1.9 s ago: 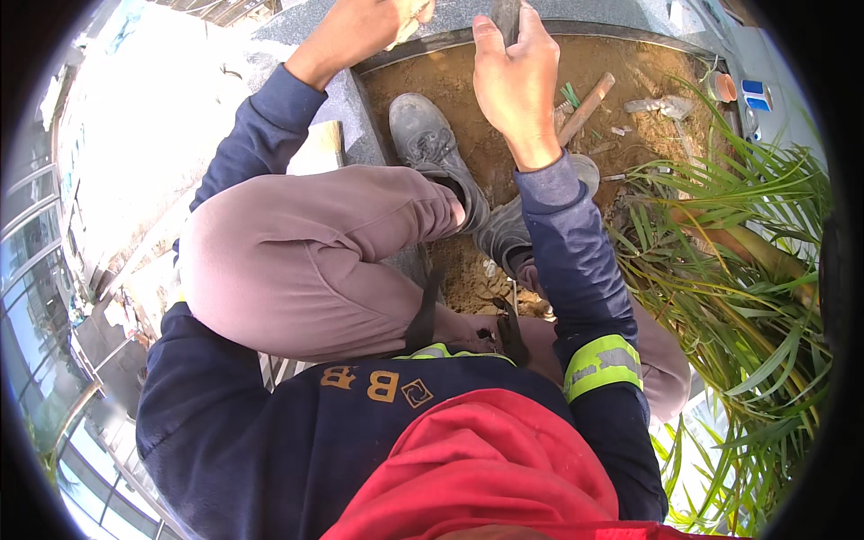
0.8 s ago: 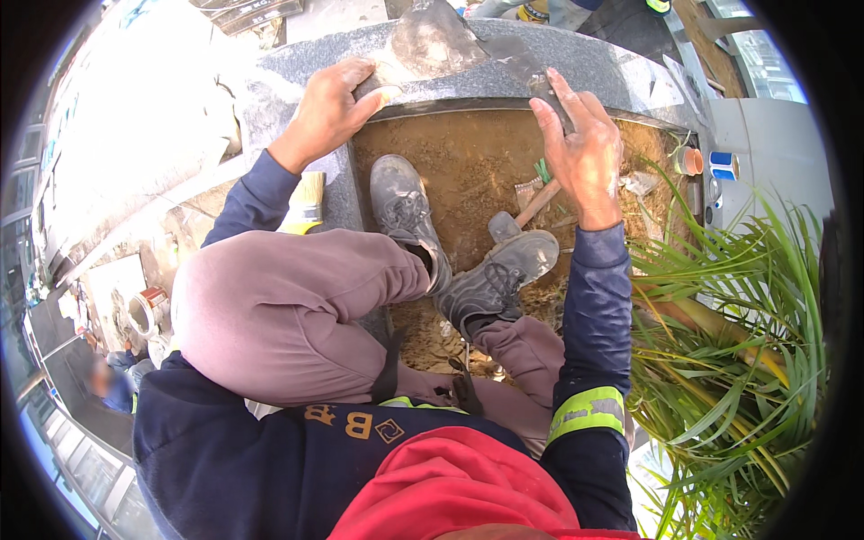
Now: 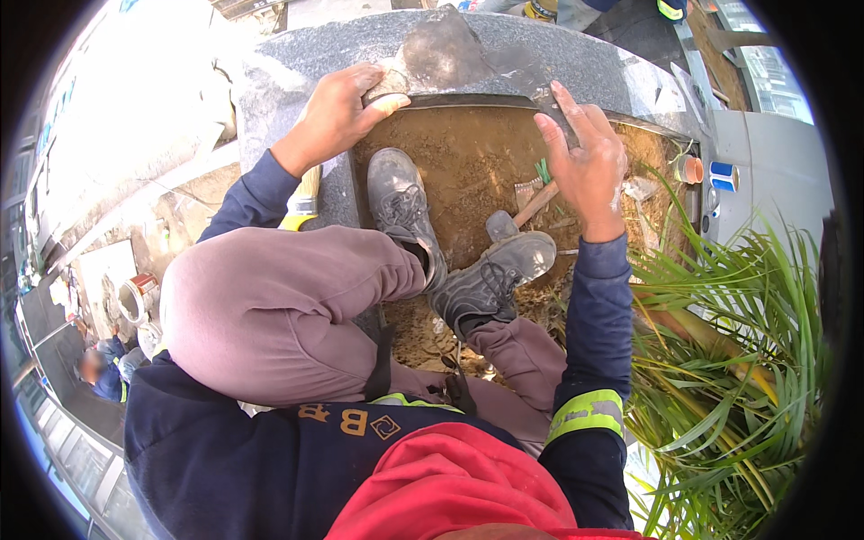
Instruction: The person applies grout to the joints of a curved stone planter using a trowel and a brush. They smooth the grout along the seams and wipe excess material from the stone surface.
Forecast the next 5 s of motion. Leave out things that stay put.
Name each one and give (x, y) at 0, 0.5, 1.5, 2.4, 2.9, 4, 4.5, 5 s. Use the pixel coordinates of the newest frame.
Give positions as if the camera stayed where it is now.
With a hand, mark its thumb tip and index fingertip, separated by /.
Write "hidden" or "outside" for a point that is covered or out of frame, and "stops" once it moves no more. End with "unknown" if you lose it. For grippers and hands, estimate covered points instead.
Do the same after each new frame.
wide-blade putty knife with wooden handle: (419, 67) (432, 176) (463, 129) (384, 97) (315, 149) (331, 159) (325, 195) (319, 236)
narrow-blade putty knife with gray handle: (539, 90) (575, 96) (495, 137) (478, 141) (323, 170) (330, 169) hidden hidden
left hand: (401, 107)/(381, 72) (412, 196)/(420, 161) (443, 147)/(460, 140) (400, 125)/(397, 116) (330, 166)/(339, 173) (350, 191)/(355, 197) (346, 303)/(347, 299) (345, 294)/(343, 287)
right hand: (540, 118)/(552, 86) (578, 112)/(574, 104) (501, 146)/(482, 140) (480, 161)/(481, 144) (328, 169)/(333, 155) (339, 163)/(345, 149) (631, 67)/(634, 49) outside

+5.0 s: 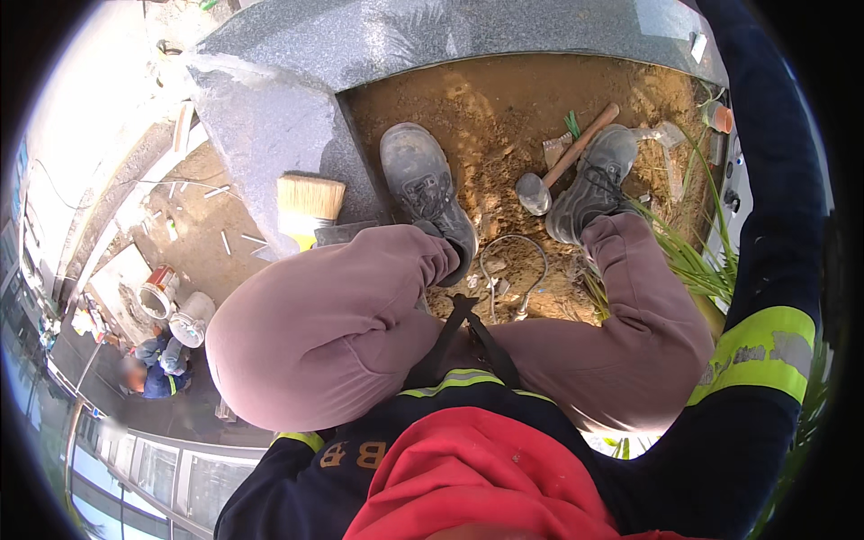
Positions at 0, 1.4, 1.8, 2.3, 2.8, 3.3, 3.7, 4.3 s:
wide-blade putty knife with wooden handle: (344, 234) (627, 52) (612, 56) (619, 53) (615, 45) (617, 49) stops
narrow-blade putty knife with gray handle: hidden (667, 46) (640, 38) (638, 30) (626, 10) (638, 28) (649, 58) (648, 47)
left hand: (387, 290)/(381, 278) (636, 67)/(633, 76) (619, 68)/(610, 81) (631, 69)/(617, 76) (630, 71)/(614, 74) (628, 68)/(615, 77) (626, 64)/(616, 77) (620, 64)/(616, 81)
right hand: outside (678, 59)/(673, 47) (652, 57)/(647, 44) (645, 55)/(642, 40) (636, 28)/(632, 13) (648, 42)/(644, 31) (661, 78)/(659, 67) (655, 60)/(653, 48)

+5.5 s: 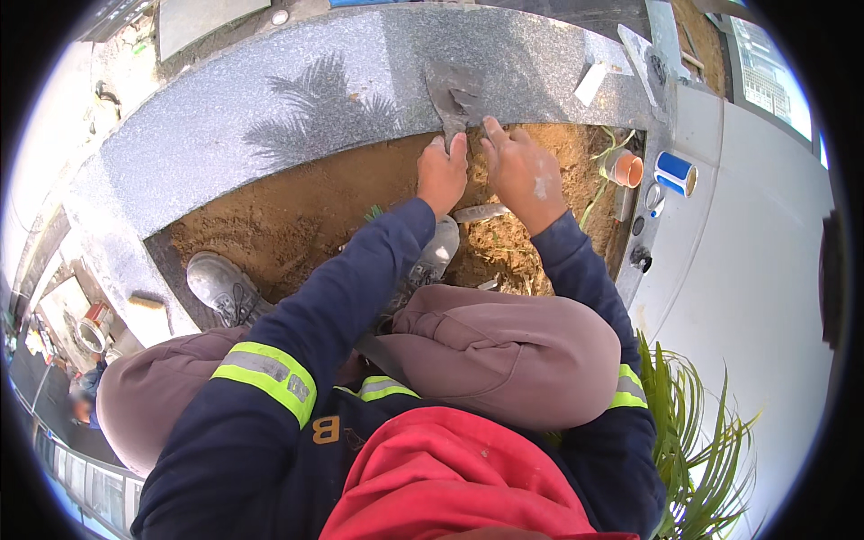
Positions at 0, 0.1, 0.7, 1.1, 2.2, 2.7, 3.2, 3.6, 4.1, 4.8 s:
wide-blade putty knife with wooden handle: (452, 117) (458, 119) (452, 113) (443, 110) (453, 120) (450, 122) (458, 120) (458, 122) (458, 129) (519, 79)
narrow-blade putty knife with gray handle: (478, 116) (485, 111) (470, 95) (439, 99) (472, 134) (455, 93) (505, 99) (489, 122) (497, 120) (460, 73)
left hand: (461, 137)/(455, 153) (462, 139)/(456, 155) (461, 134)/(460, 154) (454, 134)/(452, 149) (466, 143)/(465, 155) (467, 138)/(465, 151) (468, 143)/(464, 154) (467, 139)/(460, 147) (471, 149)/(467, 155) (494, 92)/(493, 103)
right hand: (489, 143)/(496, 122) (491, 138)/(497, 116) (474, 123)/(476, 96) (459, 130)/(462, 110) (480, 160)/(487, 136) (465, 115)/(473, 97) (501, 129)/(509, 113) (495, 135)/(503, 115) (502, 148)/(512, 125) (518, 124)/(522, 101)

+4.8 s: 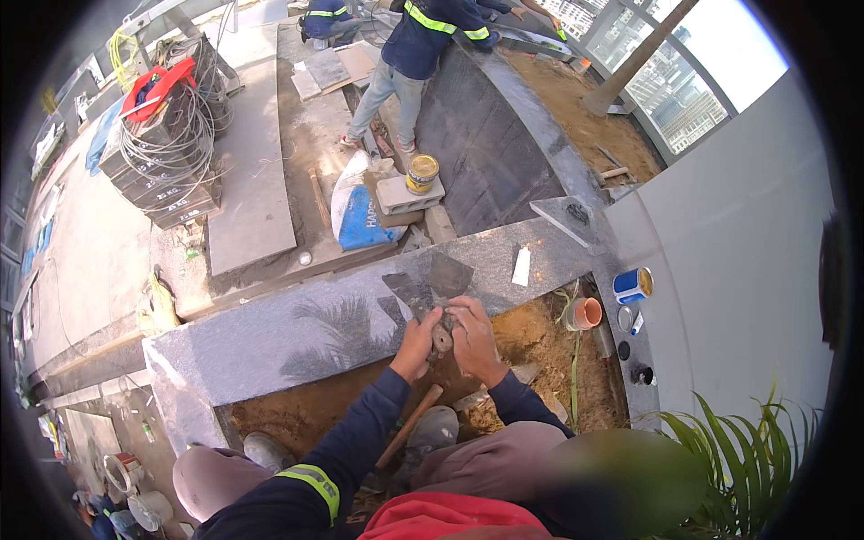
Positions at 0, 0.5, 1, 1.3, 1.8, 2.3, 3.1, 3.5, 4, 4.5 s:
wide-blade putty knife with wooden handle: (445, 294) (465, 323) (446, 347) (433, 341) (440, 349) (436, 348) (445, 352) (450, 332) (430, 342) (436, 345)
narrow-blade putty knife with gray handle: (416, 302) (425, 306) (427, 341) (428, 343) (432, 347) (429, 343) (429, 344) (430, 337) stops
left hand: (438, 308)/(444, 315) (446, 315)/(451, 314) (433, 349)/(440, 355) (434, 348)/(443, 347) stops
right hand: (455, 324)/(452, 308) (474, 311)/(468, 291) (443, 350)/(427, 329) (436, 330)/(422, 311) (436, 343)/(425, 320) (437, 341)/(429, 321) (443, 350)/(431, 331) (449, 333)/(437, 311) (432, 337)/(421, 319) (435, 338)/(425, 320)

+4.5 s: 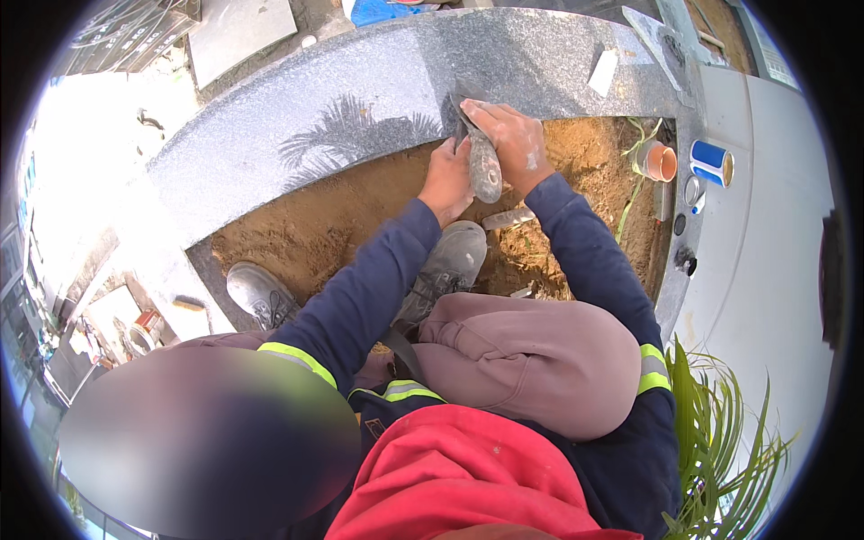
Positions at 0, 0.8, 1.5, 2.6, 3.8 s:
wide-blade putty knife with wooden handle: (477, 142) (489, 145) (472, 147) (496, 173) (490, 151)
right hand: (476, 132)/(465, 104) (487, 140)/(481, 110) (471, 141)/(462, 112) (493, 158)/(470, 134) (488, 146)/(472, 119)

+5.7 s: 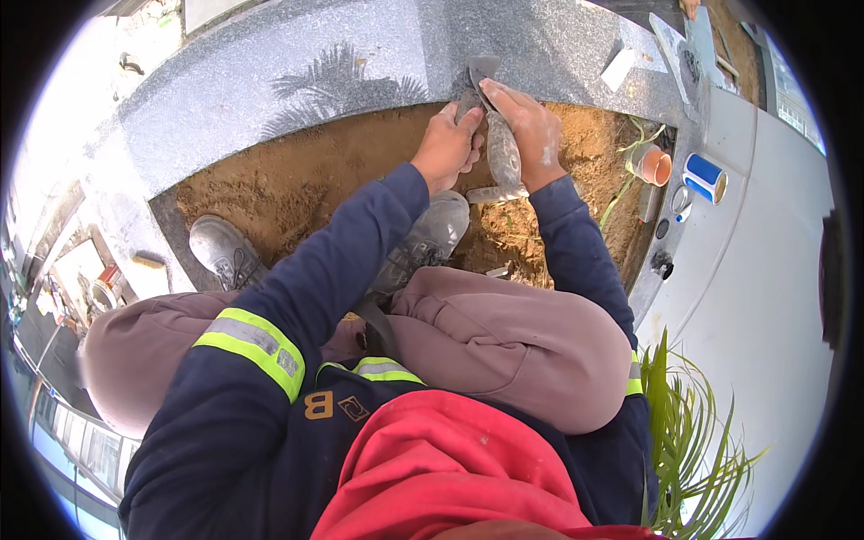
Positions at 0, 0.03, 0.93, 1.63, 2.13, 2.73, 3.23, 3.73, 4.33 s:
wide-blade putty knife with wooden handle: (494, 123) (493, 128) (497, 133) (500, 119) (509, 84) outside outside (523, 11) outside
narrow-blade putty knife with gray handle: (470, 99) (469, 98) (469, 82) (468, 89) (463, 87) (475, 87) (486, 98) (282, 9) hidden
left hand: (480, 111)/(482, 113) (479, 112)/(482, 115) (479, 104)/(479, 109) (477, 101)/(475, 109) (472, 102)/(469, 114) (483, 108)/(480, 113) (480, 113)/(474, 124) (282, 24)/(321, 16) (415, 11)/(392, 5)
right hand: (495, 120)/(485, 86) (494, 125)/(484, 91) (496, 107)/(473, 85) (500, 95)/(478, 70) (508, 81)/(494, 53) outside outside outside outside

